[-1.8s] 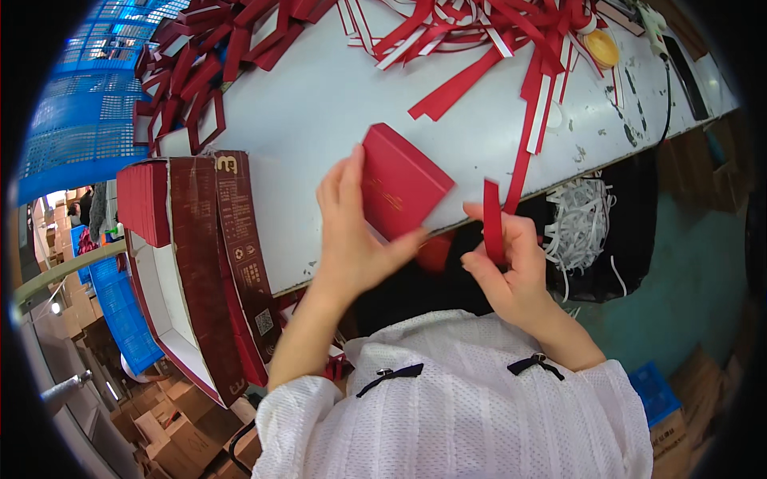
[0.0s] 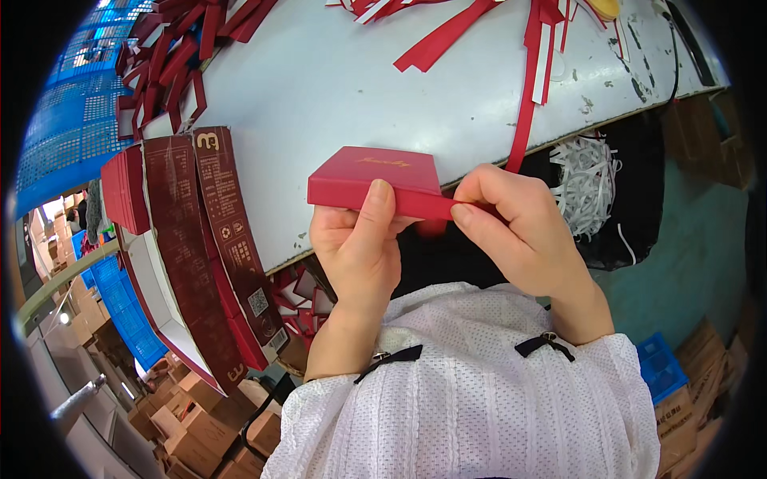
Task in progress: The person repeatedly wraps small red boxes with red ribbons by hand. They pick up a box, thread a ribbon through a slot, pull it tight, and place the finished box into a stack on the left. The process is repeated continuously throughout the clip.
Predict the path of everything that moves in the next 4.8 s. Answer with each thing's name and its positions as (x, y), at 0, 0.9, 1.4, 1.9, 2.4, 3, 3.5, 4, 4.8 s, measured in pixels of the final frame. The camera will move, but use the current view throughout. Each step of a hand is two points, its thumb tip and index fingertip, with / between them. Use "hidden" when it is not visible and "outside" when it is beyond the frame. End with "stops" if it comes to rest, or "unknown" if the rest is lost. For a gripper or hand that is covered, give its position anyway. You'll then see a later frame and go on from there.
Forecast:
red jewelry box with gold lettering: (374, 180) (394, 178) (361, 203) (343, 204) (350, 197) (349, 214) (353, 177) (359, 203) (338, 205)
red ribbon strip: (425, 206) (399, 188) (414, 193) (376, 201) (376, 215) (371, 212) (407, 198) (402, 203) (366, 194)
left hand: (370, 186)/(383, 166) (366, 184)/(366, 167) (349, 197)/(336, 192) (342, 202)/(314, 187) (347, 202)/(330, 195) (338, 211)/(321, 215) (358, 203)/(355, 174) (342, 202)/(337, 196) (331, 202)/(312, 188)
right hand: (463, 212)/(469, 211) (425, 182)/(428, 179) (440, 176)/(433, 168) (412, 181)/(403, 172) (423, 189)/(416, 176) (406, 181)/(395, 175) (375, 204)/(368, 196) (439, 171)/(432, 151) (390, 168)/(385, 153)

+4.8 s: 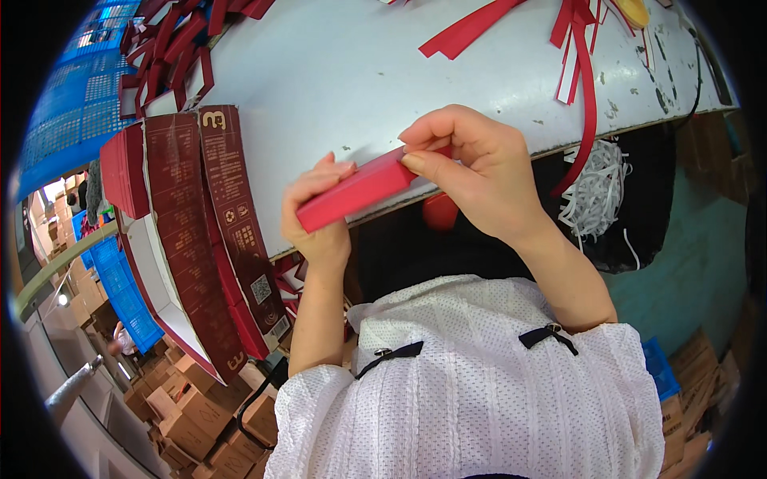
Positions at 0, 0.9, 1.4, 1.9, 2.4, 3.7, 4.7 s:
red jewelry box with gold lettering: (357, 192) (408, 169) (409, 172) (414, 172) (416, 177) (408, 281) (138, 171)
red ribbon strip: (386, 182) (412, 208) (411, 210) (420, 211) (423, 215) (440, 284) hidden
left hand: (346, 188)/(326, 172) (404, 171)/(386, 166) (409, 179)/(386, 176) (419, 183)/(395, 179) (423, 187)/(398, 184) (418, 278)/(409, 261) (141, 182)/(117, 160)
right hand: (414, 156)/(410, 140) (435, 193)/(461, 151) (434, 189)/(469, 153) (445, 189)/(478, 173) (440, 194)/(478, 152) (422, 269)/(428, 261) (467, 213)/(465, 211)

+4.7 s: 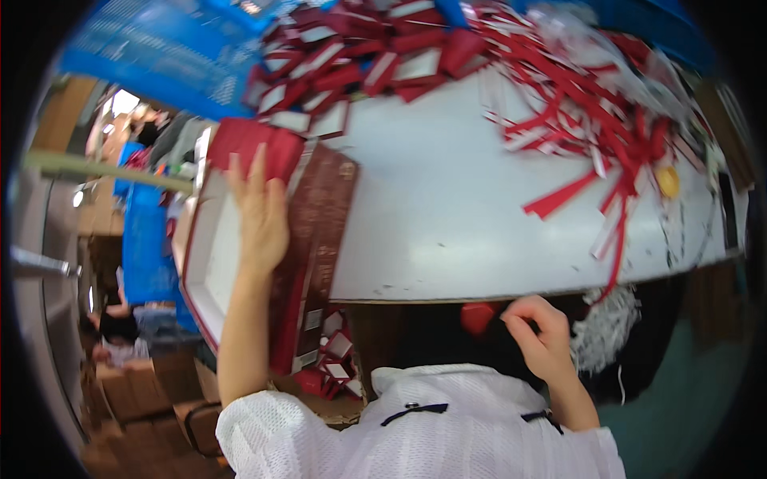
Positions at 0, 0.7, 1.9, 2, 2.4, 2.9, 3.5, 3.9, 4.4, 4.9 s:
red jewelry box with gold lettering: (418, 66) (418, 66) (418, 66) (418, 66) (418, 66) (418, 66) (418, 66) (455, 105) (520, 291) (487, 257)
red ribbon strip: (618, 251) (598, 334) hidden hidden (563, 276) (383, 319) (558, 351) (608, 325) (589, 261) (580, 286)
white backing paper strip: hidden hidden hidden (548, 348) (631, 283) hidden hidden hidden hidden hidden
left hand: (274, 182)/(261, 149) (509, 305)/(523, 284) (540, 310)/(532, 314) (545, 317)/(536, 318) (518, 289)/(527, 284) (369, 309)/(382, 308) (488, 129)/(461, 92) (441, 117)/(447, 126) (437, 269)/(493, 268) (487, 294)/(492, 276)
right hand: (511, 318)/(510, 317) (600, 292)/(601, 288) (555, 301)/(553, 294) (557, 307)/(557, 301) (653, 290)/(645, 279) (665, 293)/(680, 289) (689, 344)/(664, 367) (602, 353)/(592, 356) (553, 299)/(565, 283) (568, 314)/(568, 311)

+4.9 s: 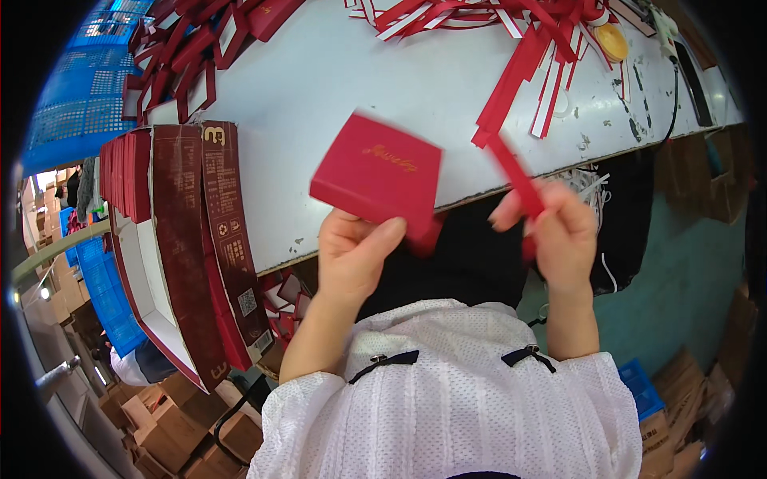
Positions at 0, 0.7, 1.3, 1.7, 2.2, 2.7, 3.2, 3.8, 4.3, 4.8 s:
red jewelry box with gold lettering: (379, 172) (411, 187) (411, 188) (400, 181) (372, 193) (369, 200) (386, 194) (391, 224) (378, 225) (399, 214)
red ribbon strip: (518, 180) (452, 214) (457, 219) (448, 215) (429, 217) (397, 208) (394, 219) (417, 228) (391, 228) (398, 225)
left hand: (395, 220)/(394, 195) (418, 230)/(425, 183) (402, 209)/(423, 187) (393, 192)/(410, 170) (315, 213)/(336, 181) (306, 222)/(328, 199) (440, 355)/(440, 311) (380, 219)/(368, 209) (356, 218)/(347, 210) (376, 217)/(377, 194)
right hand: (514, 220)/(513, 215) (485, 231)/(503, 240) (488, 235)/(508, 243) (481, 223)/(498, 227) (486, 204)/(473, 180) (444, 173)/(435, 159) (443, 195)/(436, 186) (470, 199)/(460, 182) (437, 197)/(429, 190) (416, 228)/(408, 211)

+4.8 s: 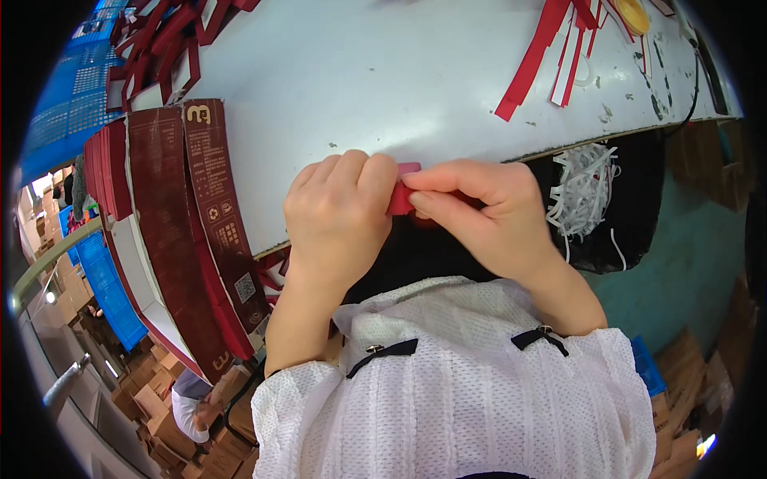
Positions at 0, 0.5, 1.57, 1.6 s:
red jewelry box with gold lettering: (403, 188) (389, 201) (381, 175) (382, 175)
red ribbon strip: (403, 201) (400, 217) (402, 206) (405, 213)
left hand: (378, 192)/(377, 166) (371, 194)/(361, 190) (385, 186)/(368, 171) (390, 186)/(367, 173)
right hand: (423, 204)/(414, 185) (461, 175)/(459, 166) (419, 210)/(427, 160) (430, 215)/(442, 147)

